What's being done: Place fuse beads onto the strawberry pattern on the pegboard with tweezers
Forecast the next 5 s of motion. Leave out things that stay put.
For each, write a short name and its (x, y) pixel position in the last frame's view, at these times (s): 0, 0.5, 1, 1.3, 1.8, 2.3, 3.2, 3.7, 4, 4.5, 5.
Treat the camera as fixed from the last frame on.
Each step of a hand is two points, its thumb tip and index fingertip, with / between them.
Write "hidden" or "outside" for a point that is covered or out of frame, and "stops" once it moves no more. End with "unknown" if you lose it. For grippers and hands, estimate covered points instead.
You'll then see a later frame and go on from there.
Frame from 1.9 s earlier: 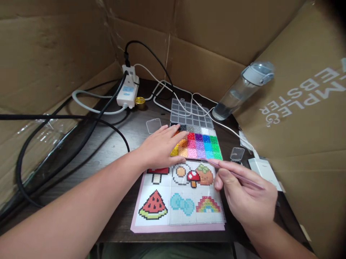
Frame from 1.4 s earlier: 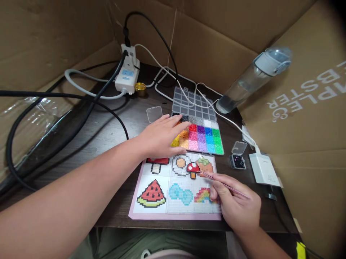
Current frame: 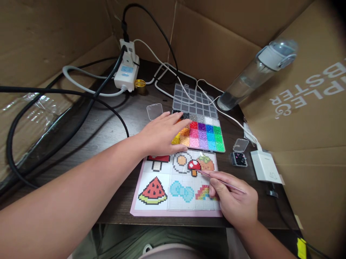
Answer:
pink tweezers: (222, 182) (222, 182) (221, 182) (222, 181) (223, 181) (224, 180) (231, 138) (204, 138) (203, 137) stops
right hand: (212, 179)/(206, 174) (212, 178)/(205, 173) (212, 177)/(205, 171) (212, 178)/(205, 171) (213, 178)/(206, 172) (213, 178)/(209, 171) (218, 134)/(214, 128) (194, 133)/(190, 130) (191, 133)/(188, 131) stops

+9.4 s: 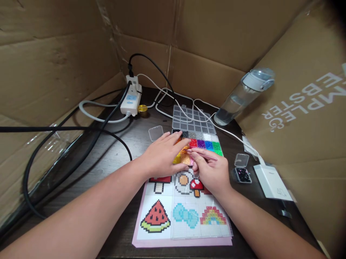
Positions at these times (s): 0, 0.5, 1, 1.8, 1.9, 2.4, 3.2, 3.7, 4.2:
pink tweezers: (203, 155) (206, 155) (231, 175) (231, 209) (231, 210) (229, 208) stops
right hand: (192, 151)/(189, 150) (196, 152)/(192, 149) (217, 171)/(215, 159) (220, 205)/(212, 196) (219, 204)/(211, 196) (217, 203)/(210, 195) stops

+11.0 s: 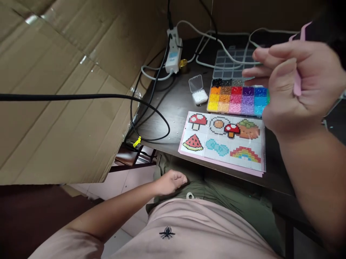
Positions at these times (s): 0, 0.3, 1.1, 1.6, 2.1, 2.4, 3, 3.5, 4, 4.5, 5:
pink tweezers: (298, 68) (290, 67) (278, 72) (275, 69) (273, 70) (273, 70) (272, 71) (273, 70) (287, 63) (287, 63) (282, 67)
left hand: (189, 180)/(183, 185) (173, 176)/(168, 179) (175, 114)/(166, 123) (205, 33)/(188, 67) (217, 53)/(205, 81) (207, 62)/(202, 85) (205, 70)/(210, 83) (204, 72)/(214, 78) (205, 73)/(220, 63) (201, 67)/(232, 36) (170, 140)/(187, 134)
right hand: (284, 62)/(263, 50) (262, 72)/(257, 51) (252, 76)/(250, 56) (252, 75)/(248, 57) (251, 76)/(246, 59) (251, 75)/(245, 60) (249, 77)/(243, 62) (249, 76)/(244, 63) (262, 70)/(260, 47) (261, 70)/(260, 45) (255, 76)/(256, 48)

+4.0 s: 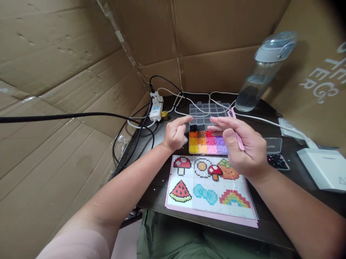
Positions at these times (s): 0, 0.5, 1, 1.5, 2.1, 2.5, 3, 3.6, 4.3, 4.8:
pink tweezers: (236, 130) (237, 130) (235, 132) (233, 132) (231, 132) (230, 132) (229, 133) (233, 145) (198, 158) (165, 191)
left hand: (184, 126)/(194, 119) (179, 128)/(196, 112) (158, 197)/(174, 189) (150, 193)/(155, 188) (155, 186)/(158, 190) (159, 183)/(162, 182) (148, 161)/(157, 164) (157, 151)/(163, 154) (164, 114)/(161, 122) (177, 128)/(175, 138)
right hand: (223, 133)/(216, 120) (222, 133)/(216, 118) (220, 136)/(213, 119) (219, 137)/(213, 121) (217, 137)/(211, 122) (216, 137)/(210, 124) (216, 137)/(210, 125) (226, 141)/(213, 126) (186, 158)/(183, 153) (166, 193)/(151, 182)

